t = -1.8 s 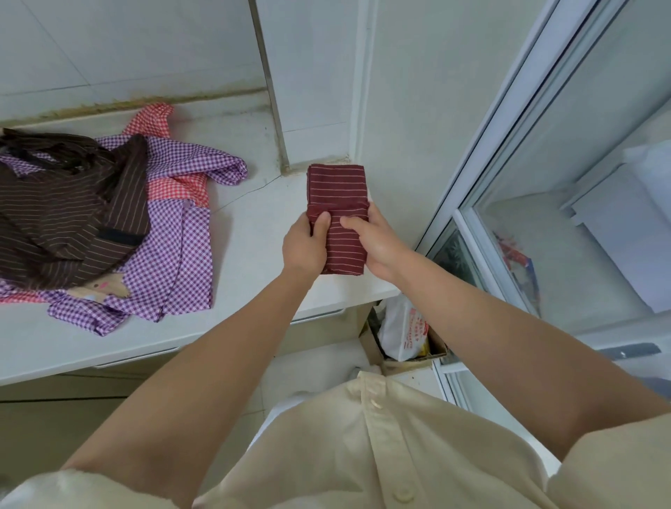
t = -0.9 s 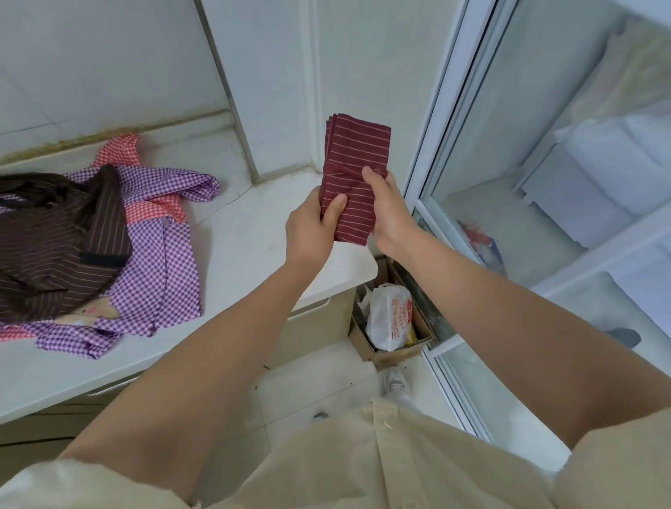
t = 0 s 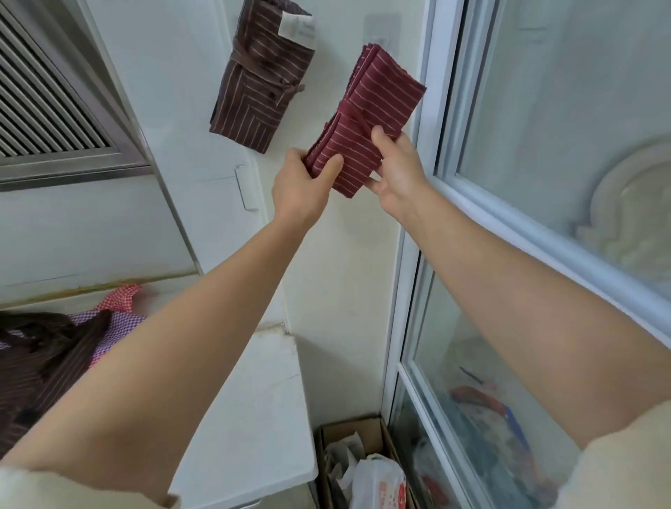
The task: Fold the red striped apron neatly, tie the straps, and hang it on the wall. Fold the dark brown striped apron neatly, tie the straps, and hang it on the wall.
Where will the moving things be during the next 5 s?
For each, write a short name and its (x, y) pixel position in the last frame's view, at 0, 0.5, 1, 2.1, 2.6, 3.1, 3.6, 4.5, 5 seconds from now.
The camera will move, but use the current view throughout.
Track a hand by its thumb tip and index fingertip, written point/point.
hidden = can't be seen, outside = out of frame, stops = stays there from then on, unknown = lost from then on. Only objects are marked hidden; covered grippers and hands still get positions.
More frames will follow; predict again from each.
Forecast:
red striped apron: (365, 119) (388, 44) (397, 41) (390, 84) hidden hidden hidden hidden hidden
dark brown striped coffee apron: (37, 367) (37, 367) (37, 367) (37, 367) (37, 367) (37, 367) (45, 392) outside outside
left hand: (342, 153)/(319, 160) (358, 73)/(343, 53) (374, 34)/(363, 37) (334, 211)/(335, 207) (175, 448)/(175, 438) (18, 454)/outside (24, 425)/(31, 425) outside outside
right hand: (373, 130)/(368, 124) (398, 50)/(399, 42) (407, 39)/(405, 33) (348, 230)/(340, 232) (207, 430)/(205, 419) (120, 394)/(119, 395) (79, 394)/(74, 416) outside outside

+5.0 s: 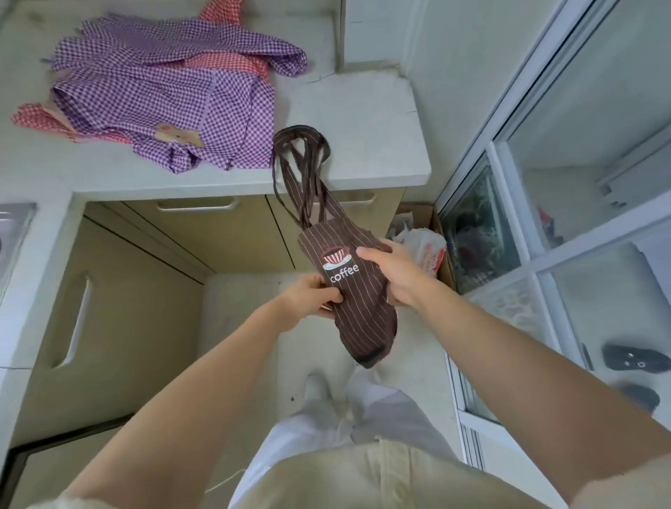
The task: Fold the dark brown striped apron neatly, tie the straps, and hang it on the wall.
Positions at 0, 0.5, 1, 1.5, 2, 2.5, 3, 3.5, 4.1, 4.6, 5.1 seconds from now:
dark brown striped coffee apron: (354, 289) (345, 350) (362, 336) (387, 322) (369, 329) (361, 336) (354, 326) (356, 330) (363, 330) (342, 301) (341, 354)
left hand: (337, 299)/(346, 289) (318, 301)/(328, 286) (351, 322)/(345, 336) (352, 295)/(354, 297) (280, 318)/(291, 315) (281, 283)/(289, 275) (283, 297)/(282, 296) (287, 295)/(286, 294) (296, 323)/(291, 312) (274, 244)/(276, 238) (268, 301)/(268, 295)
right hand: (353, 248)/(355, 246) (349, 310)/(341, 313) (375, 277)/(359, 289) (401, 275)/(389, 279) (403, 291)/(401, 306) (390, 309)/(380, 318) (425, 283)/(414, 280) (407, 305)/(396, 306) (417, 288)/(410, 296) (418, 210)/(413, 218) (410, 282)/(408, 289)

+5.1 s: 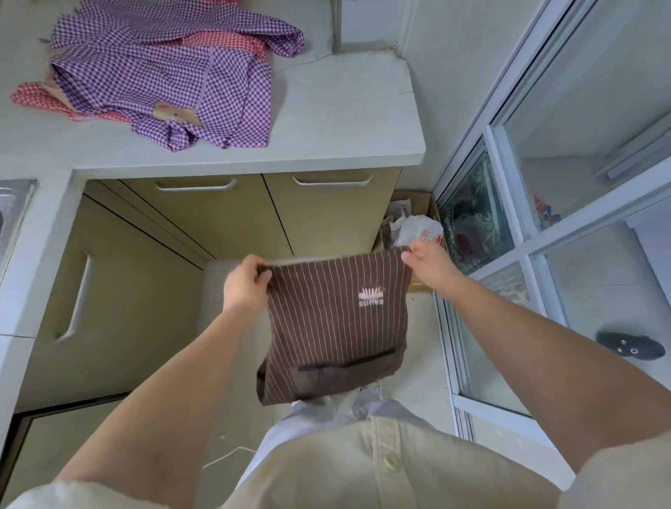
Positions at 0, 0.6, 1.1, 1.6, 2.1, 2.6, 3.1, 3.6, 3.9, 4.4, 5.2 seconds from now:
dark brown striped coffee apron: (335, 325) (338, 320) (340, 297) (342, 302) (334, 297) (353, 331) (338, 303) (344, 255) (348, 324) (342, 313) (307, 212)
left hand: (265, 272)/(265, 267) (269, 297)/(270, 294) (280, 292)/(282, 292) (307, 286)/(311, 285) (242, 264)/(251, 260) (321, 266)/(316, 247) (338, 260)/(334, 236) (294, 227)/(304, 223) (305, 322)/(304, 323) (351, 256)/(335, 219) (239, 133)/(247, 130)
right hand: (403, 255)/(401, 262) (401, 276)/(406, 282) (412, 258)/(416, 265) (427, 243)/(428, 255) (376, 269)/(376, 269) (354, 291)/(347, 296) (348, 263)/(343, 258) (363, 224)/(366, 227) (373, 326)/(370, 322) (354, 239)/(349, 237) (313, 188)/(309, 194)

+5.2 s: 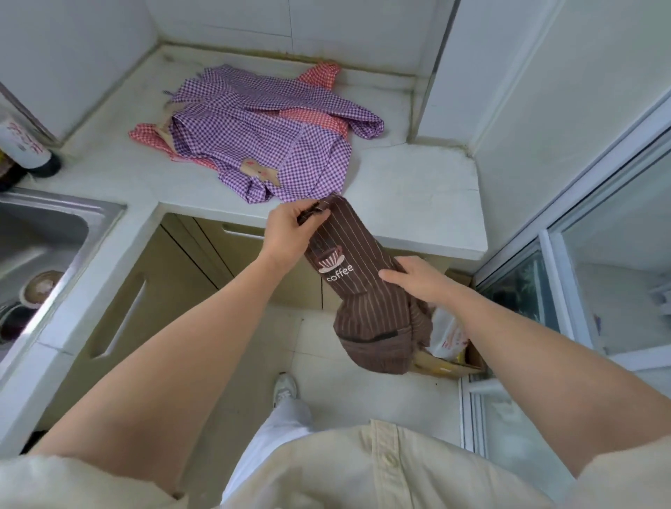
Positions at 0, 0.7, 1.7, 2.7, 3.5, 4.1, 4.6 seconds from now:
dark brown striped coffee apron: (369, 294) (293, 179) (310, 131) (270, 153) (292, 164) (310, 168) (302, 159)
left hand: (326, 212)/(333, 210) (283, 119)/(292, 143) (232, 72)/(229, 67) (285, 144)/(286, 126) (303, 154)/(289, 134) (300, 151)/(299, 143) (299, 133)/(299, 128)
right hand: (377, 270)/(371, 273) (306, 98)/(304, 101) (319, 111)/(327, 119) (338, 148)/(351, 142) (394, 179)/(398, 182) (349, 155)/(350, 144) (342, 144)/(348, 163)

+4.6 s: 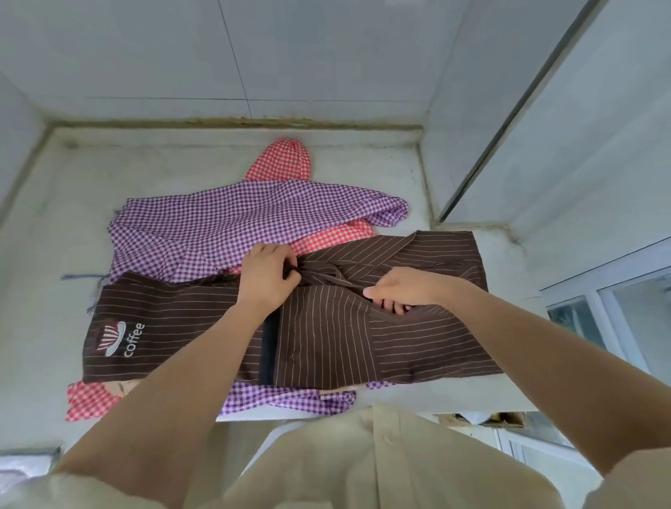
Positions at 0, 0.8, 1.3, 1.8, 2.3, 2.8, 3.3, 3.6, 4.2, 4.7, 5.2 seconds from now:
dark brown striped coffee apron: (309, 315) (301, 308) (291, 301) (289, 292) (290, 297) (291, 299) (296, 294) (298, 293) (305, 293) (291, 294) (290, 290)
left hand: (295, 269)/(293, 263) (272, 259)/(250, 235) (241, 219)/(246, 212) (244, 204)/(247, 217) (273, 259)/(272, 253) (257, 242)/(262, 246) (240, 226)/(238, 219) (236, 220)/(232, 213) (251, 219)/(245, 212) (246, 224)/(244, 218) (248, 216)/(255, 209)
right hand: (362, 287)/(375, 308) (320, 228)/(324, 229) (308, 215)/(305, 196) (308, 198)/(308, 194) (287, 256)/(294, 256) (292, 262)/(292, 259) (359, 197)/(362, 203) (369, 239)/(382, 246) (338, 202)/(347, 194) (254, 210)/(262, 209) (266, 217)/(257, 215)

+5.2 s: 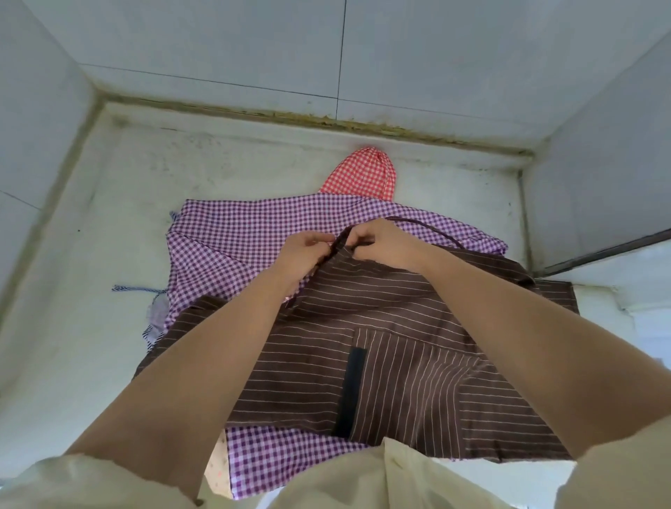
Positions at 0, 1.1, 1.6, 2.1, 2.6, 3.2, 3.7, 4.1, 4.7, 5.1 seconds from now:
dark brown striped coffee apron: (372, 346) (375, 343) (380, 337) (365, 351) (351, 336) (332, 347) (348, 340) (351, 341) (361, 343) (355, 336)
left hand: (328, 248)/(335, 238) (300, 301)/(286, 288) (177, 322)/(139, 353) (146, 360)/(136, 349) (108, 362)/(107, 349) (277, 358)/(255, 324) (366, 356)/(351, 313) (406, 385)/(387, 342) (438, 377)/(422, 324) (443, 355)/(423, 311)
right hand: (351, 254)/(343, 252) (362, 230)/(351, 210) (259, 358)/(251, 308) (261, 388)/(242, 321) (248, 405)/(231, 347) (368, 354)/(367, 317) (411, 362)/(419, 326) (509, 356)/(500, 357) (508, 323)/(506, 303) (535, 344)/(533, 336)

